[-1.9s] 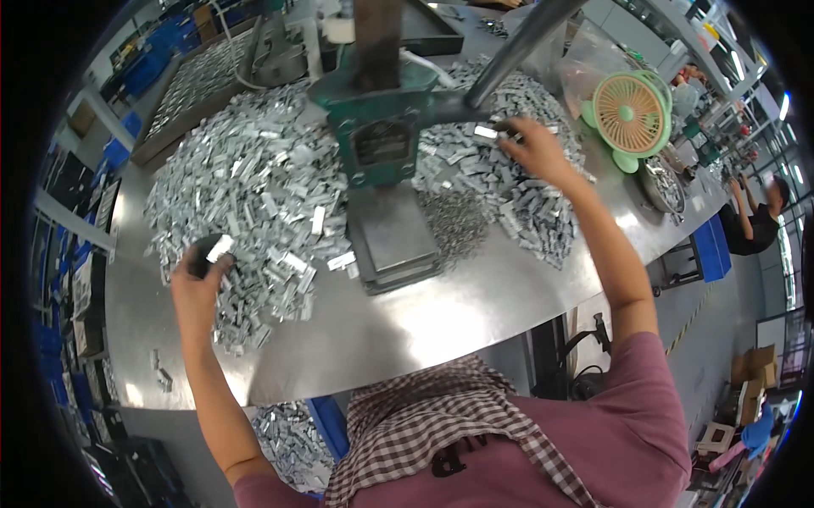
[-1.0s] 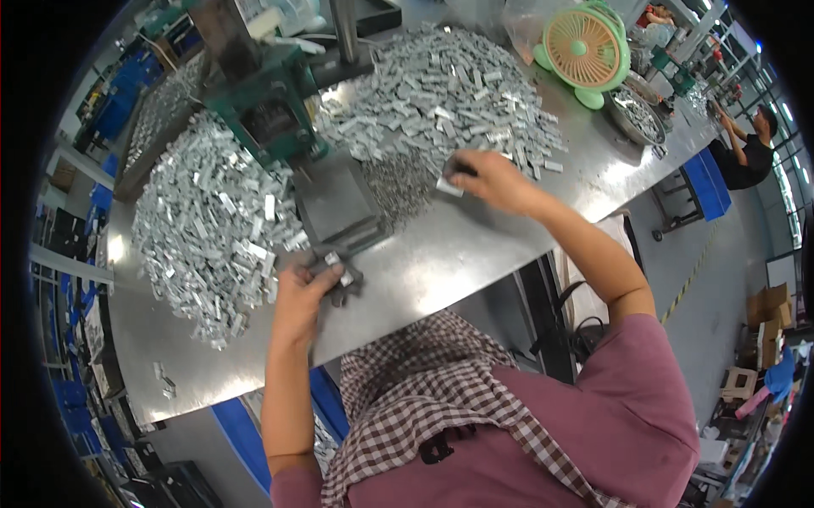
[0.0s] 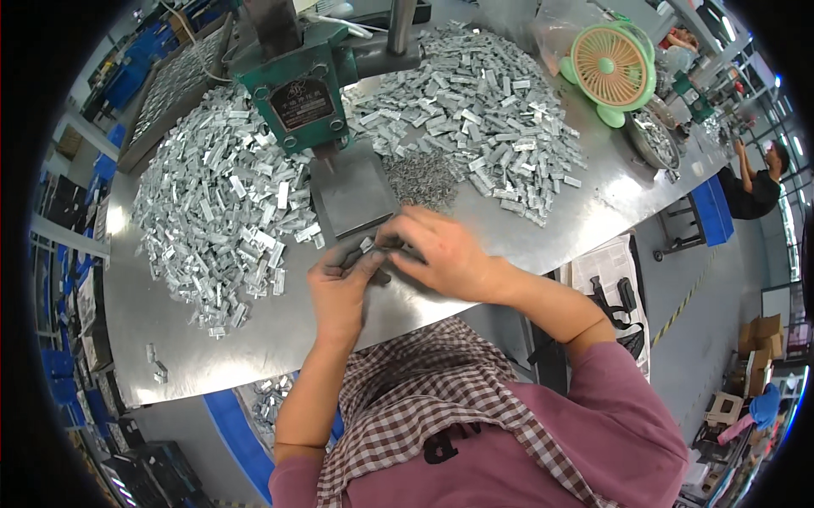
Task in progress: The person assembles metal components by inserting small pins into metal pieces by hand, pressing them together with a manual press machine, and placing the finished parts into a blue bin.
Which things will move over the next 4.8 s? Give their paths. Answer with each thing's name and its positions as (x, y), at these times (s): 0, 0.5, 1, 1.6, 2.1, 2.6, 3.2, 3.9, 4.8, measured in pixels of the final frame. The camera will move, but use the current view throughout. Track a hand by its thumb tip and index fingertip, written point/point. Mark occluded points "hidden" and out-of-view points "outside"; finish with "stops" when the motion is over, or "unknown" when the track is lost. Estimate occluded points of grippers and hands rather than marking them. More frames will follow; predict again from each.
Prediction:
steel press lever with red knob: (402, 19) (402, 19) (402, 19) (402, 19) (402, 19) (402, 19) (402, 19) outside outside
shiny metal channel piece: (366, 245) (359, 201) (360, 190) (368, 181) (380, 189) (374, 186) (332, 174) (334, 178) (360, 200)
flat gray metal piece: (371, 246) (359, 202) (360, 191) (368, 183) (380, 189) (374, 186) (332, 174) (334, 178) (360, 200)
left hand: (380, 254)/(374, 234) (366, 215)/(360, 199) (365, 202)/(354, 189) (369, 195)/(358, 180) (387, 202)/(371, 189) (379, 199)/(365, 184) (341, 182)/(326, 176) (331, 179)/(309, 162) (372, 211)/(365, 195)
right hand: (393, 257)/(390, 239) (427, 176)/(429, 160) (419, 168)/(419, 167) (379, 175)/(375, 165) (391, 181)/(389, 171) (385, 178)/(382, 170) (459, 12)/outside outside (417, 165)/(411, 167)

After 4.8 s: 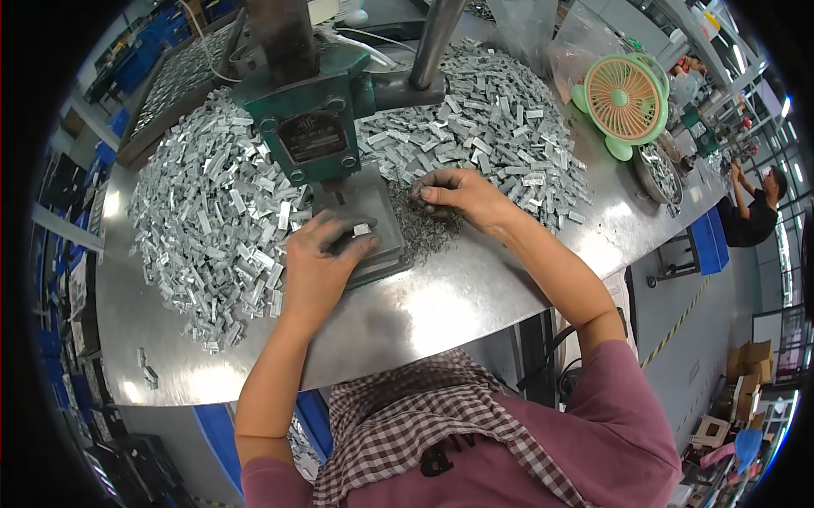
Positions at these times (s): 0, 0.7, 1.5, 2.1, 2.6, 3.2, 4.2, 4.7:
steel press lever with red knob: (439, 32) (439, 32) (439, 32) (483, 18) (472, 18) (457, 18) stops
shiny metal channel piece: (361, 230) (368, 223) (355, 213) (323, 224) (150, 273) hidden hidden hidden
flat gray metal piece: (361, 230) (368, 223) (355, 213) (323, 224) hidden hidden hidden hidden
shiny metal channel piece: hidden hidden hidden hidden hidden (210, 270) (362, 290) (382, 256)
flat gray metal piece: hidden hidden hidden hidden hidden hidden (457, 260) (394, 265)
left hand: (373, 243)/(367, 225) (374, 240)/(365, 221) (371, 230)/(358, 212) (328, 238)/(317, 220) (151, 283)/(148, 281) (222, 266)/(218, 253) (362, 292)/(364, 272) (387, 274)/(379, 241)
right hand: (420, 194)/(414, 194) (386, 211)/(387, 200) (400, 228)/(386, 197) outside unknown

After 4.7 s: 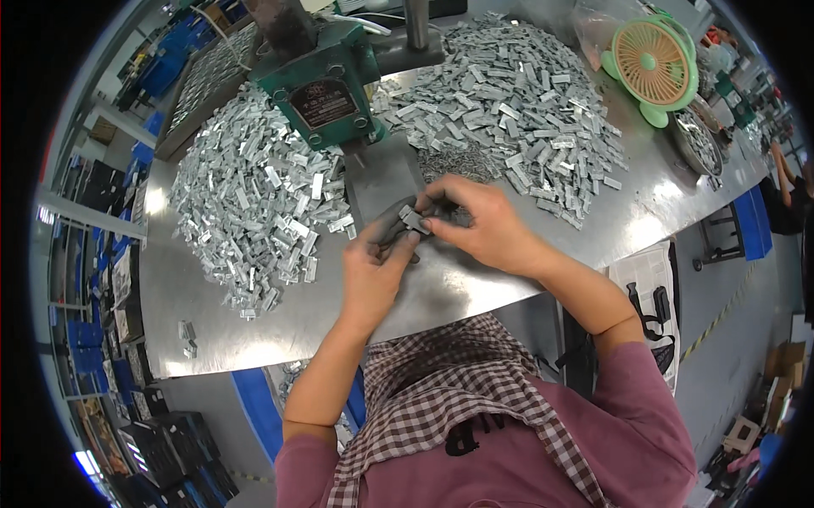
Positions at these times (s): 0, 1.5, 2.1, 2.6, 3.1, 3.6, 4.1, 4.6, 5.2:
steel press lever with red knob: (417, 18) (417, 18) (417, 18) (417, 18) (466, 28) outside stops
shiny metal channel piece: (410, 217) (429, 179) (394, 184) (380, 177) (371, 190) (363, 203) (391, 196) (394, 190) (399, 191)
flat gray metal piece: (418, 224) (429, 179) (394, 185) (380, 179) (372, 191) (363, 204) (391, 196) (394, 190) (399, 191)
left hand: (414, 235)/(406, 203) (427, 194)/(411, 177) (397, 199)/(386, 185) (386, 191)/(375, 176) (374, 174)/(351, 154) (376, 219)/(370, 192) (404, 207)/(395, 190) (400, 204)/(390, 189) (403, 204)/(395, 184)
right hand: (432, 223)/(427, 204) (473, 170)/(473, 164) (402, 176)/(403, 166) (423, 183)/(399, 163) (450, 17)/outside (472, 166)/(474, 151) (454, 164)/(450, 163) (445, 166)/(453, 155) (405, 184)/(410, 166)

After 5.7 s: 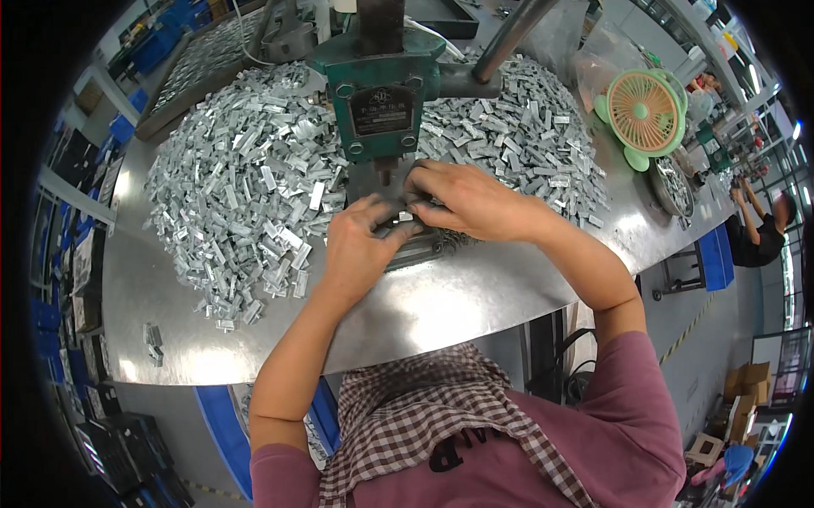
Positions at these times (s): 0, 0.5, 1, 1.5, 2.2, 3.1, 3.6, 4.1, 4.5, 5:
steel press lever with red knob: (515, 28) (515, 28) (492, 64) (530, 40) (516, 19) stops
shiny metal channel piece: (404, 217) (389, 198) (366, 202) (153, 245) hidden hidden hidden hidden hidden hidden
flat gray metal piece: (404, 217) (389, 198) (366, 202) hidden hidden hidden hidden hidden hidden hidden
shiny metal channel piece: hidden hidden hidden hidden (180, 220) (401, 270) (409, 258) (395, 232) (390, 207) (396, 203)
flat gray metal piece: hidden hidden hidden hidden hidden (464, 253) (418, 263) (395, 232) (390, 207) (396, 203)
left hand: (410, 231)/(401, 211) (402, 212)/(386, 199) (371, 213)/(356, 199) (156, 255)/(156, 247) (183, 217)/(183, 209) (404, 281)/(407, 258) (415, 275)/(412, 241) (399, 236)/(400, 223) (395, 219)/(394, 202) (400, 218)/(392, 202)
right hand: (417, 211)/(418, 191) (449, 207)/(440, 177) (596, 46)/outside outside (484, 114)/(480, 102) (473, 281)/(473, 258) (430, 270)/(428, 251) (466, 198)/(465, 184) (449, 193)/(444, 189) (433, 193)/(426, 183)

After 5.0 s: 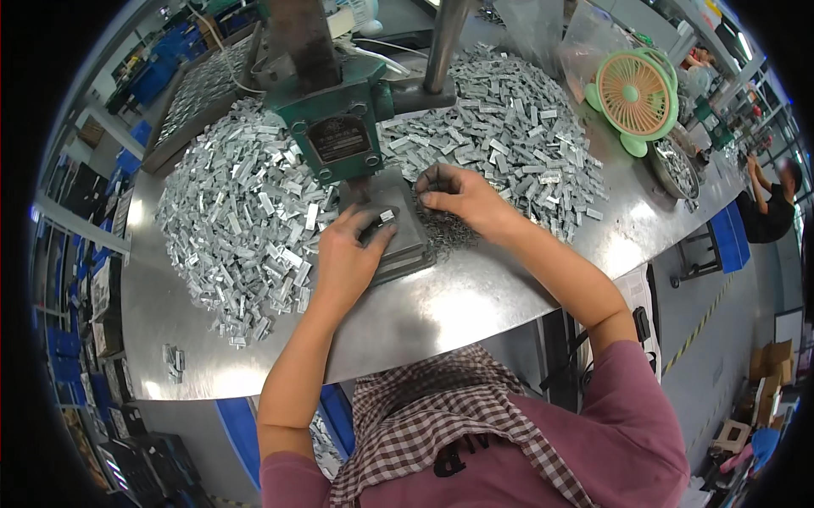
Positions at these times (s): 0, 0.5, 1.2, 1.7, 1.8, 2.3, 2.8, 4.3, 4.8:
shiny metal channel piece: (387, 216) (389, 214) (393, 215) (393, 212) (391, 211) (372, 204) (346, 208) (386, 225) (387, 225)
flat gray metal piece: (387, 216) (389, 214) (393, 215) (393, 212) (391, 211) (372, 204) (346, 208) (386, 225) (387, 225)
left hand: (391, 230)/(383, 215) (396, 228)/(386, 213) (395, 232)/(387, 216) (396, 227)/(386, 210) (396, 226)/(386, 210) (375, 216)/(363, 208) (351, 213)/(330, 190) (395, 237)/(381, 226) (398, 236)/(383, 223)
right hand: (422, 203)/(415, 194) (394, 209)/(393, 196) (403, 207)/(397, 193) (402, 206)/(395, 194) (400, 206)/(395, 194) (499, 102)/(511, 43) (502, 56)/(519, 17) (393, 213)/(392, 207) (408, 227)/(390, 214)

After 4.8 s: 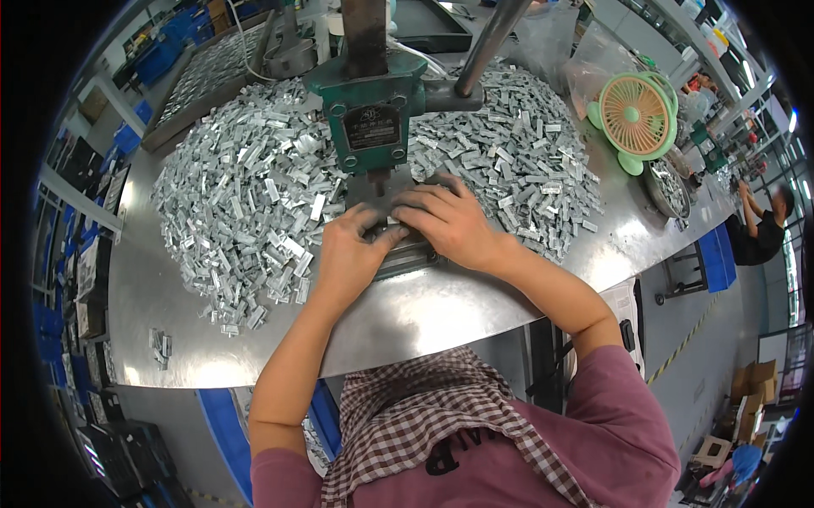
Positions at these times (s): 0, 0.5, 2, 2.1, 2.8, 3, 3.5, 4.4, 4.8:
steel press lever with red knob: (493, 36) (510, 87) (432, 17) stops
shiny metal channel piece: (392, 221) (381, 198) hidden hidden hidden hidden hidden hidden hidden
flat gray metal piece: (392, 221) (381, 198) hidden hidden hidden hidden hidden hidden hidden
shiny metal channel piece: hidden hidden (316, 248) (328, 252) (385, 247) (375, 247) (367, 238) (366, 212) (394, 213)
flat gray metal piece: hidden hidden hidden hidden (402, 258) (383, 256) (367, 238) (366, 212) (394, 214)
left hand: (403, 232)/(388, 219) (390, 205)/(373, 197) (319, 255)/(315, 223) (328, 260)/(323, 230) (389, 264)/(384, 231) (382, 266)/(379, 236) (367, 238)/(363, 230) (375, 219)/(357, 213) (398, 227)/(388, 210)
right hand: (413, 225)/(397, 210) (514, 88)/(549, 20) (503, 167)/(503, 160) (504, 187)/(501, 182) (416, 268)/(411, 246) (399, 263)/(391, 244) (429, 225)/(436, 203) (391, 220)/(392, 193) (412, 215)/(410, 198)

